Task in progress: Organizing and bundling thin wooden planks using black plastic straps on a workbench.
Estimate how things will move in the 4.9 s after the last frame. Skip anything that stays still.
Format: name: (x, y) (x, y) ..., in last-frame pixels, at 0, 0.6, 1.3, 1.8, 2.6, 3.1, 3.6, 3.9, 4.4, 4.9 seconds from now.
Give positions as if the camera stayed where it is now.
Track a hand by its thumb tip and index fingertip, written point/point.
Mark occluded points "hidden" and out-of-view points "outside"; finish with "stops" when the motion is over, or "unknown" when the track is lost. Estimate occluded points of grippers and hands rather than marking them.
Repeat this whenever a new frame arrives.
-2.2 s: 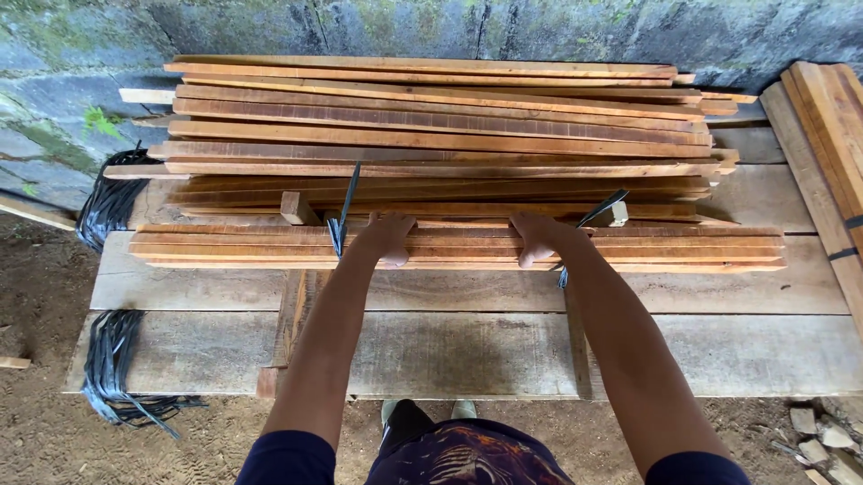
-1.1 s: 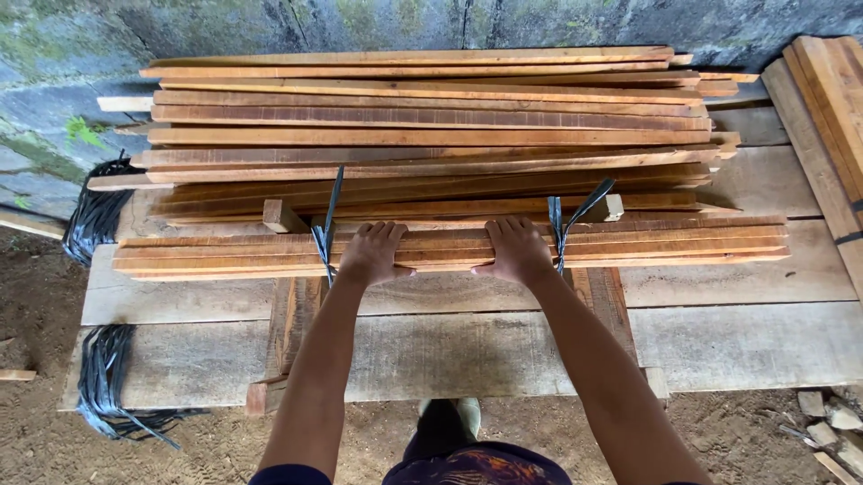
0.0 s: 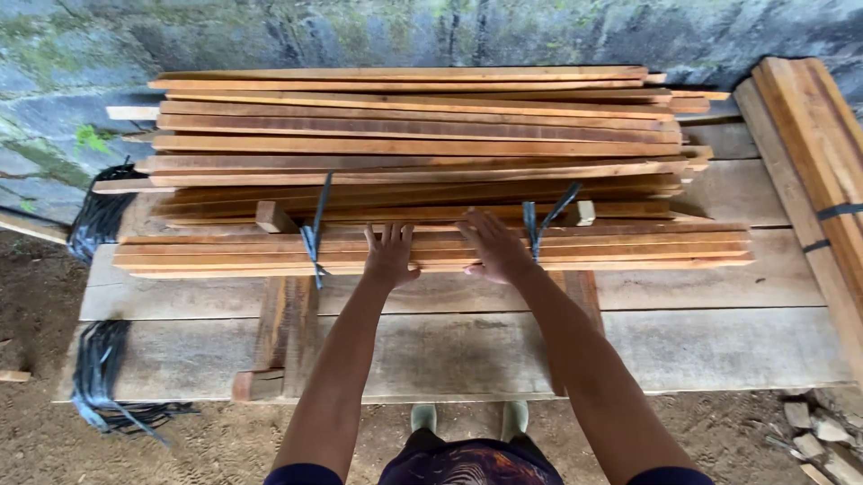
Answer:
strapped bundle of thin wooden planks: (431, 251) (423, 257) (430, 257) (432, 255) (437, 251) (439, 250) (411, 245) (417, 243) (425, 259) (425, 295)
left hand: (416, 273)/(410, 229) (514, 278)/(515, 232) (518, 281)/(520, 239) (521, 275)/(525, 233) (391, 273)/(398, 223) (386, 272)/(378, 230) (378, 268)/(384, 212) (379, 266)/(374, 230) (384, 280)/(379, 246) (382, 314)/(379, 279)
right hand: (470, 272)/(461, 226) (631, 281)/(628, 227) (641, 276)/(639, 240) (606, 281)/(623, 220) (501, 286)/(533, 223) (473, 277)/(481, 232) (447, 268)/(450, 208) (444, 263)/(458, 230) (454, 280)/(466, 249) (457, 318)/(471, 287)

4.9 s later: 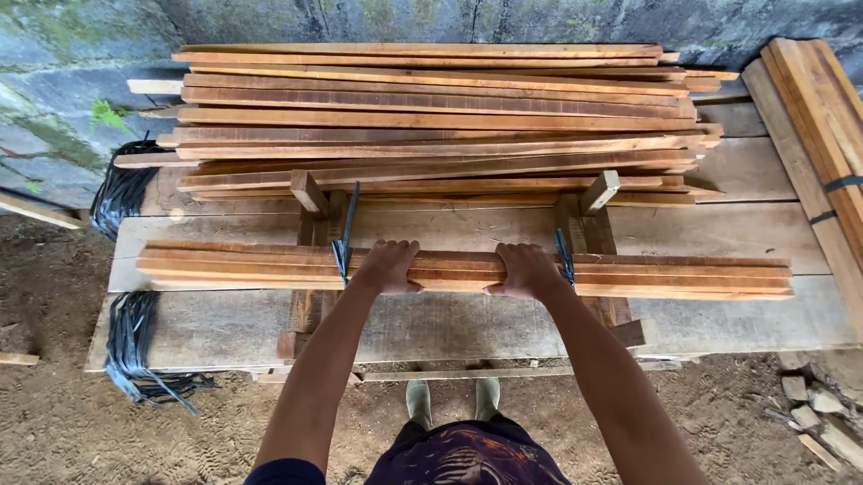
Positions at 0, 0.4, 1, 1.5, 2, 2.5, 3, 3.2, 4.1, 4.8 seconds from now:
strapped bundle of thin wooden planks: (458, 271) (465, 272) (462, 259) (460, 263) (466, 260) (464, 260) (462, 259) (462, 261) (455, 269) (510, 198)
left hand: (416, 290)/(412, 257) (426, 293)/(424, 248) (411, 268)/(410, 237) (396, 289)/(410, 247) (375, 286)/(376, 243) (382, 293)/(394, 244) (391, 281)/(393, 231) (414, 284)/(406, 261) (377, 268)/(391, 283) (400, 196)/(408, 196)
right hand: (492, 292)/(503, 262) (488, 288)/(499, 246) (493, 262)/(507, 232) (491, 294)/(480, 244) (520, 289)/(527, 231) (521, 293)/(515, 244) (489, 271)/(508, 237) (479, 253)/(501, 242) (457, 264)/(490, 257) (527, 233)/(580, 195)

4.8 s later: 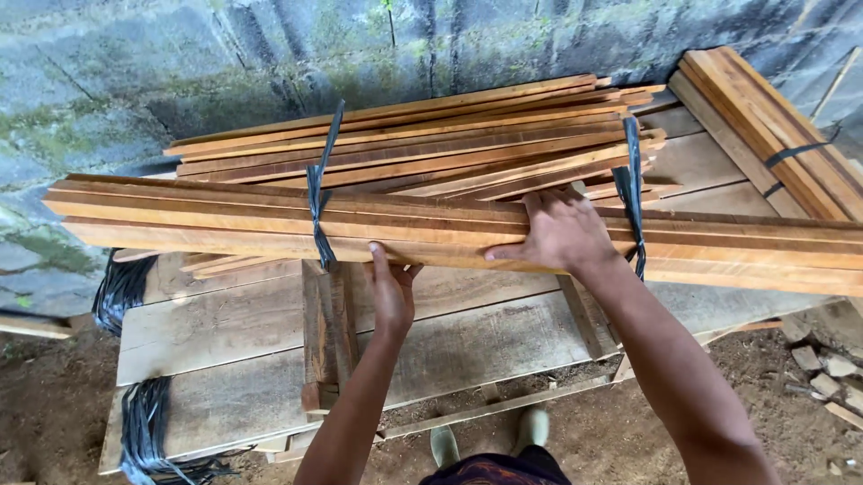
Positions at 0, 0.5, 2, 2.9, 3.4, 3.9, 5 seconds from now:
strapped bundle of thin wooden planks: (472, 232) (549, 248) (845, 230) (859, 231) outside (859, 229) (846, 235)
left hand: (371, 248)/(380, 246) (472, 234)/(453, 232) (806, 166)/(719, 175) (846, 159)/(758, 164) outside/(850, 153) outside/(835, 156) (827, 209)/(823, 190)
right hand: (493, 260)/(534, 218) (579, 281)/(630, 282) (853, 260)/outside (857, 249)/outside (840, 249)/outside (846, 249)/outside (843, 255)/outside

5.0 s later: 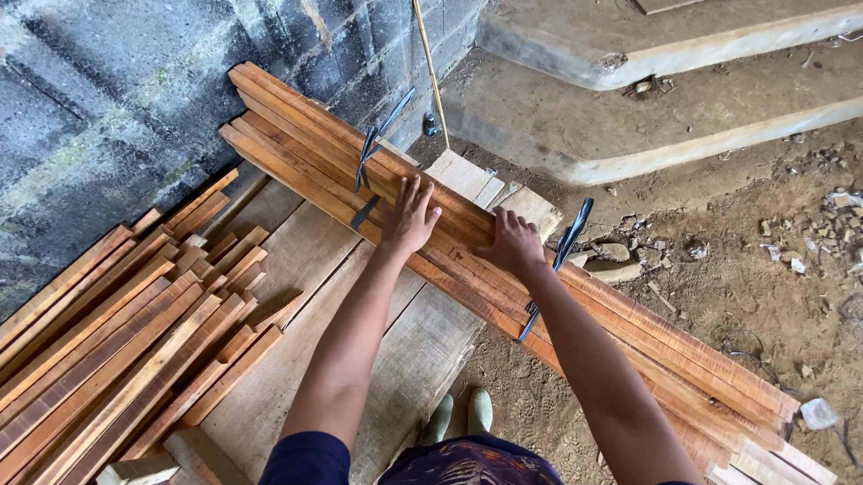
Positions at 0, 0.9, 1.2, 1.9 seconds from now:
strapped bundle of thin wooden planks: (462, 225) (463, 224) (463, 219) (451, 190)
left hand: (439, 208)/(431, 186) (441, 227)/(453, 194) (439, 232)/(454, 185) (419, 215)/(441, 171)
right hand: (466, 251)/(498, 212) (472, 259)/(496, 226) (466, 243)/(490, 206) (462, 203)/(472, 184)

